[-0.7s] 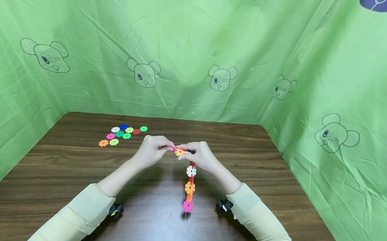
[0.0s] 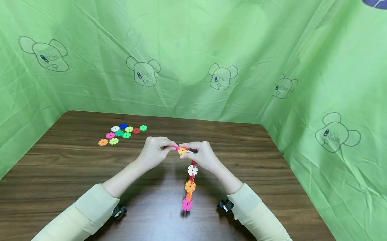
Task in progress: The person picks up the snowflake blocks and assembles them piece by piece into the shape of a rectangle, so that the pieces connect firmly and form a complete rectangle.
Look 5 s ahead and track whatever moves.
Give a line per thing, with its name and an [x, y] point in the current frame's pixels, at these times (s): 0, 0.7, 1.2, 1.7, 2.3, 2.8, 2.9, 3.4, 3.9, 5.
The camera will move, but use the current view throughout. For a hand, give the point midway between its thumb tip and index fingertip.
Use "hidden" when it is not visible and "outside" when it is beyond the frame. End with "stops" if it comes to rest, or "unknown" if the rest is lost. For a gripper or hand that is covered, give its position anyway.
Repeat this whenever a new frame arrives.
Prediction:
multicolored snowflake block assembly: [192, 170] [194, 165] [195, 165] [197, 165] [196, 165] [194, 164] [193, 164] [189, 166] [195, 162] [194, 164]
pink snowflake block: [176, 147] [182, 143] [179, 140] [180, 144] [179, 145] [178, 146] [178, 146] [179, 143] [183, 141] [180, 148]
left hand: [176, 148] [180, 144] [178, 141] [179, 145] [178, 146] [176, 146] [176, 146] [175, 143] [148, 133] [113, 143]
right hand: [178, 152] [185, 148] [183, 145] [184, 143] [185, 143] [182, 143] [181, 143] [178, 146] [182, 143] [179, 151]

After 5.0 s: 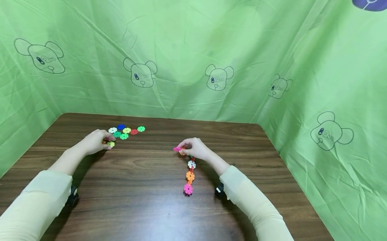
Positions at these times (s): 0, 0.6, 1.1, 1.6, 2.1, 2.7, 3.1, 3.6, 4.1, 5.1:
yellow snowflake block: [111, 144] [113, 142] [141, 143] [161, 146] [170, 145] [171, 144] [171, 146] stops
left hand: [110, 144] [114, 144] [140, 141] [160, 144] [168, 143] [169, 142] [169, 145] stops

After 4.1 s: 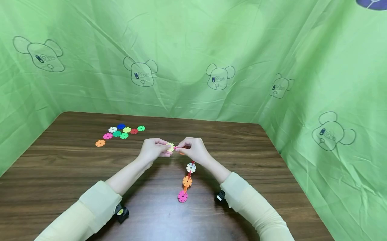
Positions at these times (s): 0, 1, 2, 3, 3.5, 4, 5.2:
multicolored snowflake block assembly: [191, 167] [191, 166] [192, 165] [193, 171] [190, 173] [189, 177] [178, 175]
pink snowflake block: [177, 149] [176, 148] [177, 145] [191, 147] [195, 150] [198, 156] [192, 155]
yellow snowflake block: [171, 147] [170, 148] [171, 145] [187, 143] [193, 145] [195, 150] [191, 149]
orange snowflake block: [100, 143] [100, 143] [100, 143] [100, 143] [100, 143] [102, 144] [134, 138]
left hand: [168, 146] [169, 145] [170, 141] [128, 138] [106, 141] [102, 142] [133, 137]
right hand: [174, 150] [173, 150] [174, 146] [188, 145] [190, 146] [194, 147] [190, 148]

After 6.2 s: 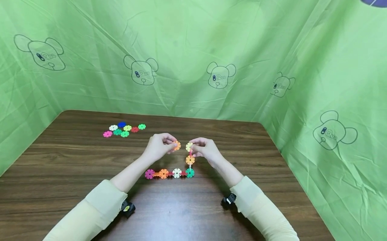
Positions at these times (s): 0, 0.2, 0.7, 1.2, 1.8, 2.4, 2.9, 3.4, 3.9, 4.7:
orange snowflake block: [177, 145] [179, 145] [181, 147] [182, 147] [182, 147] [180, 148] [180, 149] [183, 148] stops
left hand: [175, 145] [177, 145] [181, 148] [181, 149] [181, 149] [180, 149] [179, 150] [153, 139] [129, 135] [120, 139]

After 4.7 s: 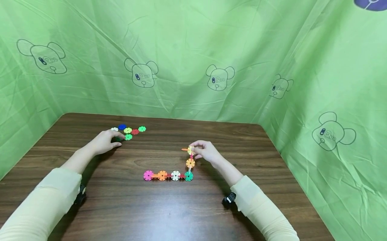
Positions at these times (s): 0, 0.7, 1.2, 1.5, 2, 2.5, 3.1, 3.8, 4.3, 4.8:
teal snowflake block: [118, 138] [119, 140] [118, 140] [120, 138] [133, 137] [150, 141] [168, 148] [176, 150] stops
left hand: [120, 142] [118, 141] [117, 142] [119, 139] [131, 135] [148, 138] [167, 146] [175, 149] stops

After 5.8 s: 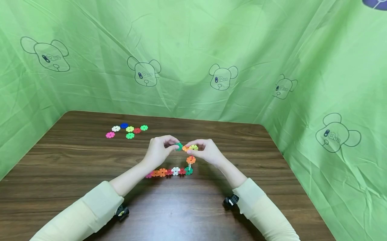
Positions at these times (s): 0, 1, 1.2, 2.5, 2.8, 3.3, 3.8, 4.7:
multicolored snowflake block assembly: [177, 171] [177, 171] [178, 170] [179, 164] [179, 160] stops
left hand: [178, 145] [180, 147] [181, 147] [168, 138] [150, 133] [130, 135] [129, 138] [129, 141]

